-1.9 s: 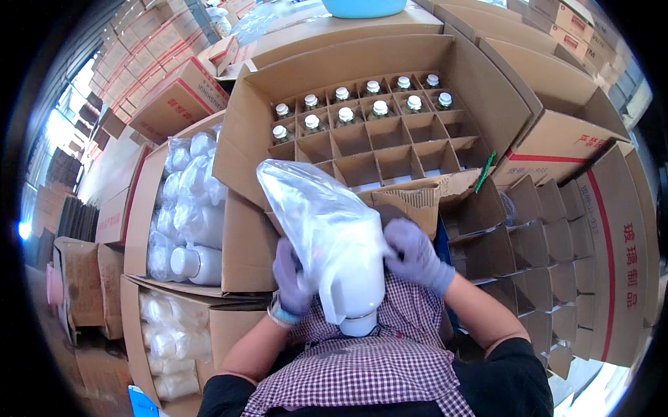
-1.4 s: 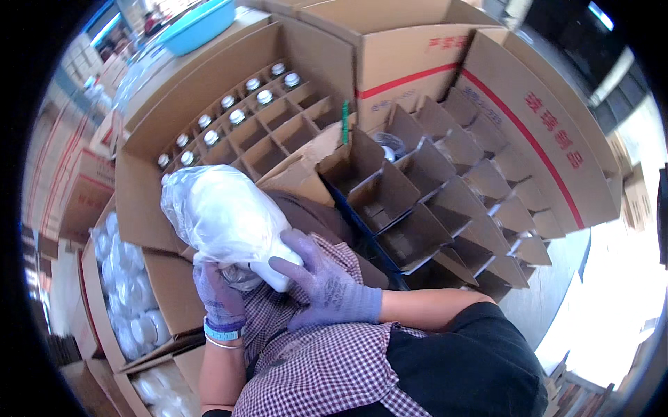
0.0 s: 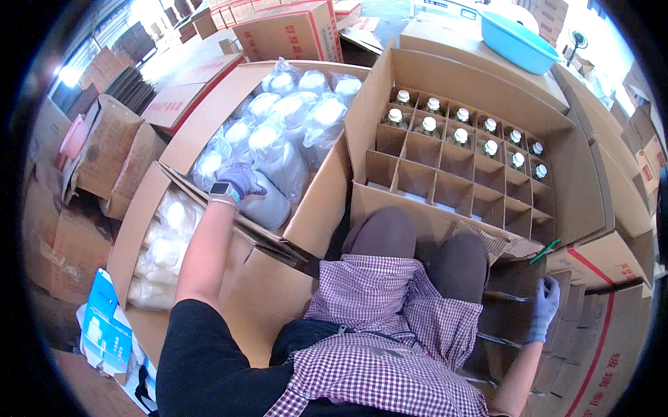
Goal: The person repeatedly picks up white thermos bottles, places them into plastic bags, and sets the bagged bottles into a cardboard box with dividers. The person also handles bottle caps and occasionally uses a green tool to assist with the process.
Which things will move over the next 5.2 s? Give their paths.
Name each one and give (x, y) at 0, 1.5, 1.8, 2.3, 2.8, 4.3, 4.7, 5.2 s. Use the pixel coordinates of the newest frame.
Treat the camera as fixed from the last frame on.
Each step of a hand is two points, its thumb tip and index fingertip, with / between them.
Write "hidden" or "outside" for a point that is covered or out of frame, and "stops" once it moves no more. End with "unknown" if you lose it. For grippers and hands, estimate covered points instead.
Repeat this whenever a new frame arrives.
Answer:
white thermos with handle: (263, 204) (392, 251) (385, 225) (353, 188) (381, 211) (486, 292) (491, 282) (449, 289)
white cup-shaped thermos cap: hidden (434, 285) (447, 271) (474, 181) stops
round white thermos base with black center: hidden (352, 216) (336, 184) (297, 178) (309, 189) (418, 174) stops
silver glass liner with white stopper: (394, 119) (394, 119) (394, 119) (394, 119) (394, 119) (382, 122) (401, 101) (371, 290)
left hand: (260, 191)/(247, 160) (370, 240)/(333, 197) (329, 235)/(312, 200) (296, 188)/(307, 180) (320, 210)/(319, 192) (391, 127)/(382, 110) (394, 114)/(389, 73) (387, 311)/(398, 234)
right hand: (540, 282)/(545, 278) (436, 302)/(461, 271) (464, 262)/(451, 251) (472, 191)/(482, 162) (450, 245)/(463, 199) (539, 300)/(525, 289) (550, 295)/(536, 278) (520, 270)/(517, 249)

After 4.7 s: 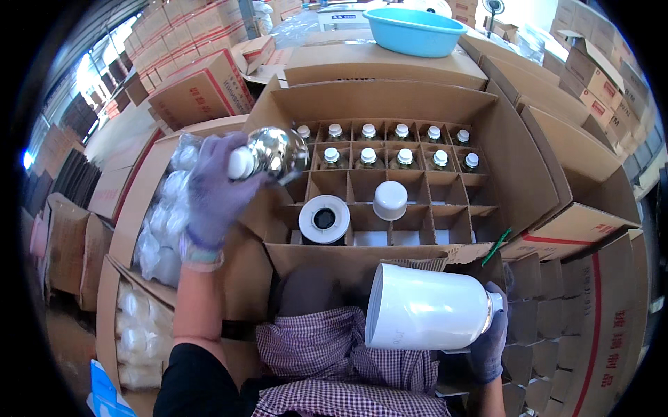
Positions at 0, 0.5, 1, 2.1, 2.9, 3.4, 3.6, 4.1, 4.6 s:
white thermos with handle: (430, 310) (362, 350) (347, 361) outside (277, 297) (263, 279) (276, 302) (284, 337) (339, 353)
white cup-shaped thermos cap: (389, 200) (389, 200) (389, 200) (389, 200) (389, 200) (348, 240) (370, 282) (377, 339) (343, 388)
silver glass liner with white stopper: (271, 156) (274, 381) hidden outside (323, 279) (313, 260) (348, 309) (345, 325) (341, 344)
left hand: (260, 178)/(241, 137) (300, 376)/(281, 308) (301, 358)/(294, 324) unknown
right hand: (503, 308)/(488, 287) (443, 305)/(437, 280) (419, 320)/(419, 307) outside (338, 276)/(338, 237) (368, 265)/(360, 212) (382, 306)/(375, 252) (374, 358)/(376, 310) (390, 266)/(395, 243)

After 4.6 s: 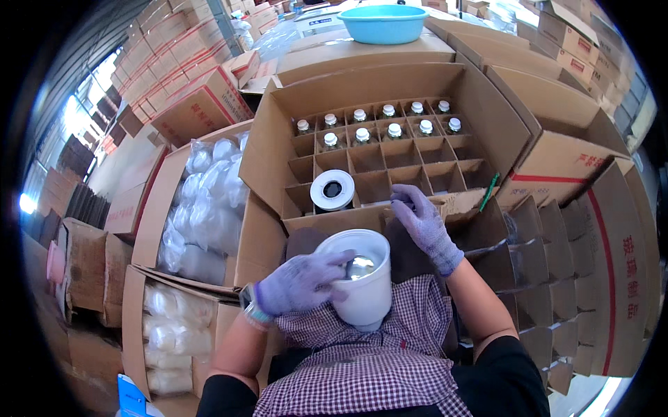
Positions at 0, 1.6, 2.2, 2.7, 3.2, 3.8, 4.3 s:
white thermos with handle: (359, 284) (385, 278) (385, 278) (385, 278) (385, 278) (356, 254) (353, 264)
round white thermos base with black center: (332, 190) (319, 258) (355, 259) (349, 223) (346, 203) (349, 226) (347, 224)
left hand: (338, 290)/(341, 274) (346, 237)/(340, 184) (377, 306)/(379, 229) (362, 298)/(338, 216) (331, 231)/(333, 201) (315, 240)/(342, 240) (321, 233)/(318, 223)
right hand: (393, 209)/(394, 191) (345, 282)/(327, 217) (344, 266)/(332, 235) (347, 234)/(347, 191) (389, 175)/(382, 168) (372, 233)/(359, 235) (382, 244)/(363, 240)

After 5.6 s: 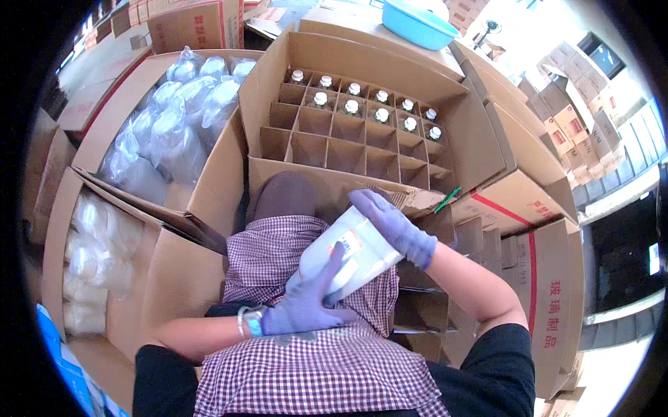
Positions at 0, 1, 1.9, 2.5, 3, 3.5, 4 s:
white thermos with handle: (350, 255) (330, 261) (336, 248) (329, 233) (339, 259) (334, 284) (337, 279)
white cup-shaped thermos cap: (295, 285) hidden (295, 288) (316, 284) hidden hidden hidden
round white thermos base with black center: (380, 227) (361, 238) (363, 217) (340, 196) (368, 251) (370, 281) (376, 276)
green-handled tool: (448, 199) (448, 199) (448, 199) (442, 197) (477, 181) (424, 297) (423, 300)
left hand: (346, 309)/(338, 246) (314, 276)/(328, 230) (348, 324)/(332, 252) (306, 256)/(292, 213) (311, 264)/(326, 232) (307, 264)/(342, 245) (314, 264)/(339, 242)
right hand: (356, 226)/(347, 196) (374, 255)/(363, 217) (364, 215)/(376, 210) (439, 190)/(448, 201) (461, 201)/(453, 191) (409, 275)/(400, 274) (400, 279)/(396, 278)

